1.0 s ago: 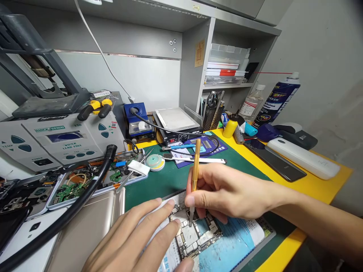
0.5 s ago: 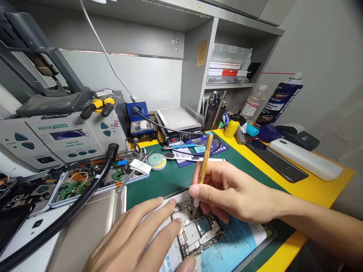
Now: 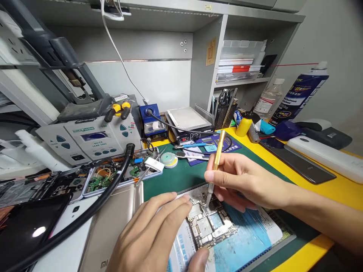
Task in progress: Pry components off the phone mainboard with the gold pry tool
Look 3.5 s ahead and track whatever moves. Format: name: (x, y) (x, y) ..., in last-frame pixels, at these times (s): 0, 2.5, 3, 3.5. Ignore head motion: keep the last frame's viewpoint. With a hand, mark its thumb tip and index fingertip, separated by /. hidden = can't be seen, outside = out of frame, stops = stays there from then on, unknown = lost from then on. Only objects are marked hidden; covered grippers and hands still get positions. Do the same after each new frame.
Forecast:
gold pry tool: (216, 165) (220, 174) (213, 171) (202, 170)
right hand: (204, 181)/(216, 183) (201, 208)/(209, 200) (197, 204)/(205, 197) (194, 210)/(200, 196)

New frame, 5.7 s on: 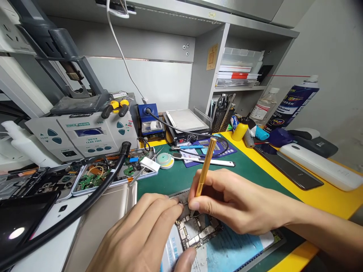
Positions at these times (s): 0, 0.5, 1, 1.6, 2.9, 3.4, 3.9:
gold pry tool: (204, 173) (215, 179) (225, 180) (227, 186) (231, 171) (224, 171) (221, 176)
right hand: (191, 219)/(197, 209) (196, 214)/(198, 213) (197, 210)/(206, 210) (200, 220)/(209, 217) (200, 205)/(211, 203) (200, 199)/(210, 197) (198, 199)/(214, 198)

